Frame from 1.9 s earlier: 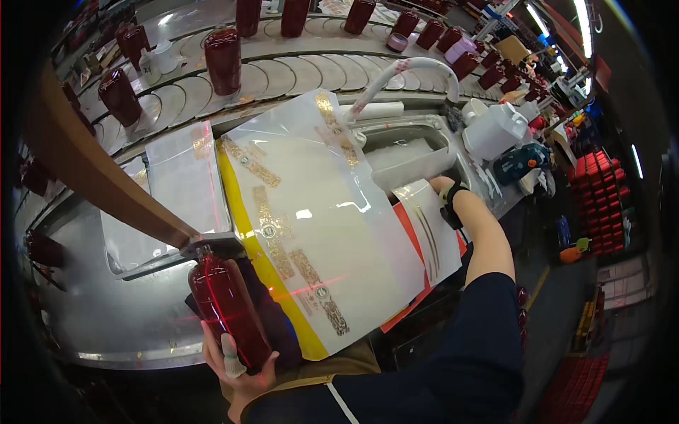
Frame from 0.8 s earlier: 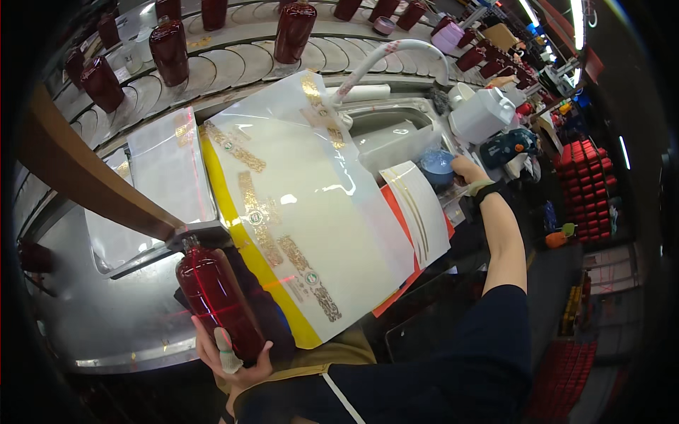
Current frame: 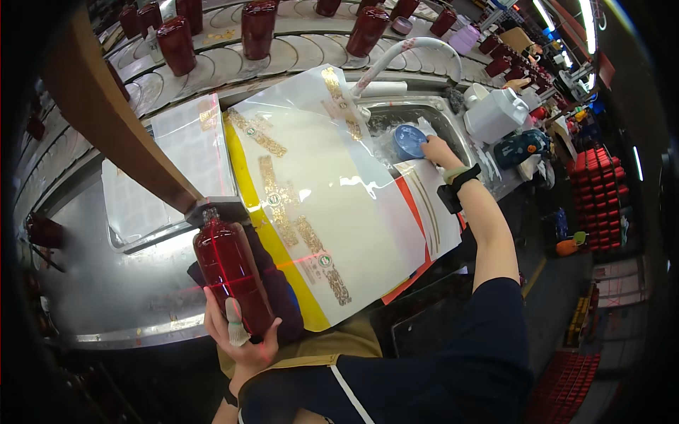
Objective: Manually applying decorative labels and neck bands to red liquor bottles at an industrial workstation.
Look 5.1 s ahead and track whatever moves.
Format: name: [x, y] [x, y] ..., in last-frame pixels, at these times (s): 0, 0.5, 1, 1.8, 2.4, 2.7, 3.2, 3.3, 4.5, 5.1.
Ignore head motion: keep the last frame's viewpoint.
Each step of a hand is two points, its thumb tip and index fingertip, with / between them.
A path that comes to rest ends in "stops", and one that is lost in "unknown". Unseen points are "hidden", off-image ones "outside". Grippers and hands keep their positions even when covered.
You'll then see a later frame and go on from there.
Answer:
gold logo and characters decal: hidden hidden hidden hidden hidden hidden hidden [188, 210] [236, 258] [236, 261]
dark green squeegee card: hidden hidden [382, 177] [307, 255] [322, 259] [295, 307] [277, 309] [280, 307] [267, 226] [267, 226]
left hand: [277, 319]/[231, 299] [277, 313]/[233, 291] [262, 316]/[199, 271] [195, 188]/[194, 167] [198, 209]/[193, 199] [192, 221]/[188, 211] [191, 216]/[189, 204] [188, 217]/[186, 204] [240, 279]/[211, 242] [242, 279]/[211, 241]
right hand: [423, 144]/[425, 141] [429, 126]/[435, 121] [359, 182]/[354, 154] [280, 256]/[276, 241] [293, 263]/[291, 246] [272, 329]/[265, 261] [270, 313]/[253, 263] [273, 307]/[257, 257] [227, 236]/[234, 212] [225, 236]/[235, 215]

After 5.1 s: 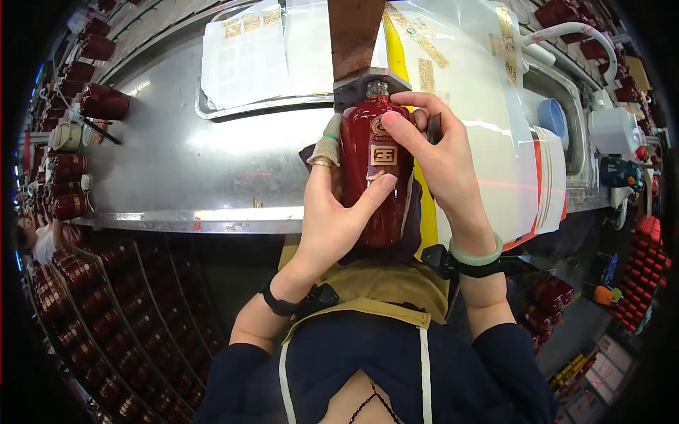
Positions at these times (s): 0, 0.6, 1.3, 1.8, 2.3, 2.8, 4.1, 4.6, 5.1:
dark green squeegee card: [434, 128] [435, 128] [433, 165] [433, 165] [433, 165] [432, 165] [436, 143] [435, 145] [377, 126]
left hand: [390, 176]/[355, 124] [393, 179]/[357, 127] [379, 156]/[349, 110] [377, 157]/[349, 110] unknown
right hand: [384, 121]/[392, 104] [385, 121]/[392, 105] [391, 154]/[409, 119] [390, 154]/[409, 118] unknown

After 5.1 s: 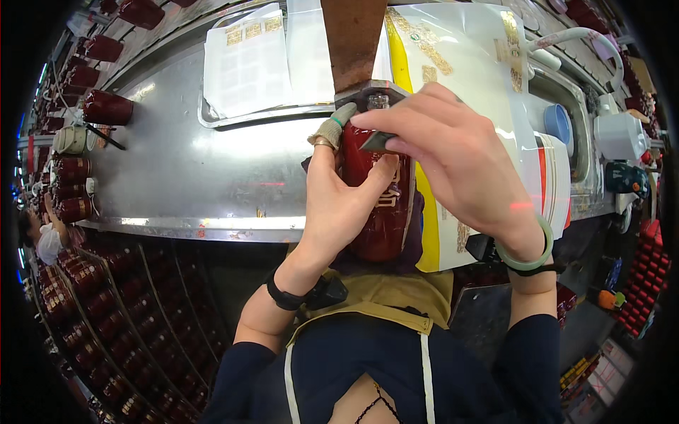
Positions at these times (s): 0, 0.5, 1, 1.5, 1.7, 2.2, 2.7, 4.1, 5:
gold logo and characters decal: [390, 177] [387, 169] [387, 168] [389, 168] [386, 148] [385, 170] stops
dark green squeegee card: [379, 142] [433, 115] [432, 153] [393, 226] [398, 159] [412, 156] [427, 139] [431, 139] [391, 180]
left hand: [392, 157]/[361, 113] [392, 181]/[351, 124] [376, 181]/[345, 130] [333, 168]/[347, 136] [316, 167]/[344, 137] [345, 148]/[349, 119] [369, 154]/[349, 117] [383, 129]/[382, 111] [297, 119]/[341, 104]
right hand: [410, 129]/[386, 110] [432, 104]/[420, 85] [427, 138]/[428, 101] [401, 254]/[382, 250] [403, 225]/[390, 217] [431, 138]/[429, 108] [396, 153]/[414, 124] [396, 134]/[403, 113] [394, 201]/[368, 182]

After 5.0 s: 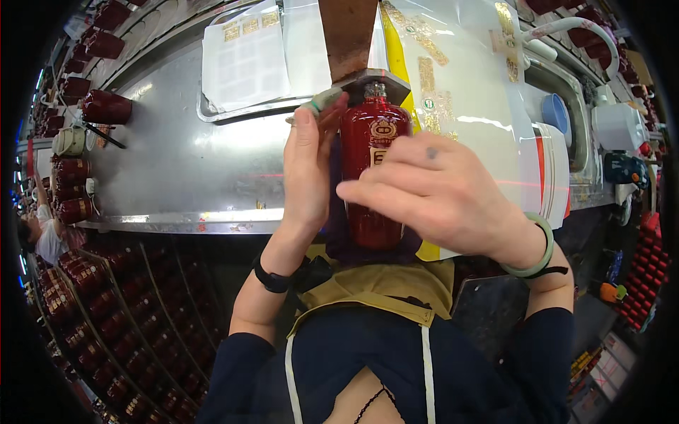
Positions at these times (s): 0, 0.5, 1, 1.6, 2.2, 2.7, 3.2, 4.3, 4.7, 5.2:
dark green squeegee card: [388, 166] [362, 193] [422, 115] [435, 141] [445, 123] [405, 72] hidden [378, 226] [492, 115] hidden
gold band decal with green seal: [419, 38] [419, 38] [419, 38] [419, 38] [419, 38] [419, 38] [419, 38] [419, 38] [419, 38] [457, 67]
left hand: [294, 109]/[338, 95] [273, 143]/[321, 121] [283, 163]/[325, 135] [401, 204]/[374, 117] [371, 150]/[356, 106] [354, 137]/[351, 101] [261, 146]/[318, 115] [341, 229]/[342, 136] [385, 166]/[360, 105] [295, 180]/[301, 120]
right hand: [392, 187]/[365, 167] [390, 192]/[375, 181] [426, 131]/[414, 120] [443, 130]/[440, 107] [457, 106]/[455, 85] [424, 94]/[405, 69] [400, 126]/[385, 114] [417, 213]/[403, 214] [469, 112]/[468, 102] [495, 109]/[477, 96]

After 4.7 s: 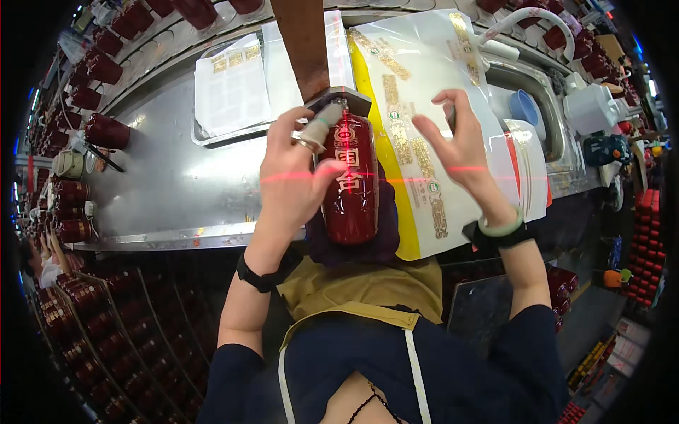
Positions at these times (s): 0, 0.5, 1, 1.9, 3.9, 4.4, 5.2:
dark green squeegee card: [451, 117] hidden hidden [431, 157] [414, 191] stops
gold band decal with green seal: [381, 55] [419, 81] [460, 102] [385, 158] [352, 199] stops
left hand: [353, 168]/[330, 120] [275, 180]/[281, 137] [260, 192]/[277, 135] [378, 150]/[370, 107] [322, 198]/[312, 176] [322, 199]/[310, 177] [318, 194]/[303, 172]
right hand: [429, 117]/[429, 108] [461, 114]/[443, 106] [481, 123]/[493, 128] [391, 180]/[392, 150] [382, 194]/[387, 191] stops

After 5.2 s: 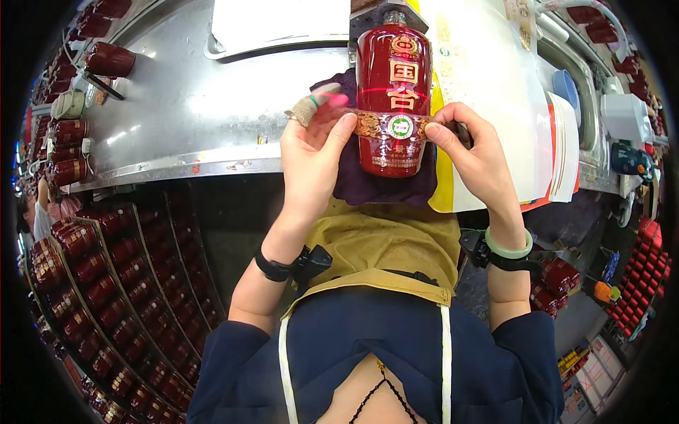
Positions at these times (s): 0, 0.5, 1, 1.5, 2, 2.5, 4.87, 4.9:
dark green squeegee card: [463, 134] [460, 131] [473, 136] [437, 180] [461, 143] hidden [435, 140] [435, 139]
left hand: [351, 117]/[333, 92] [392, 185]/[355, 112] [401, 202]/[356, 127] [392, 204]/[359, 143] [402, 198]/[395, 156] [395, 166]/[353, 111] [381, 158]/[355, 90] [382, 159]/[356, 87]
right hand: [426, 129]/[432, 131] [425, 126]/[431, 128] [463, 122]/[469, 103] [444, 167]/[447, 150] [465, 147]/[463, 129] [405, 212]/[391, 196] [444, 125]/[442, 111] [444, 124]/[443, 111]

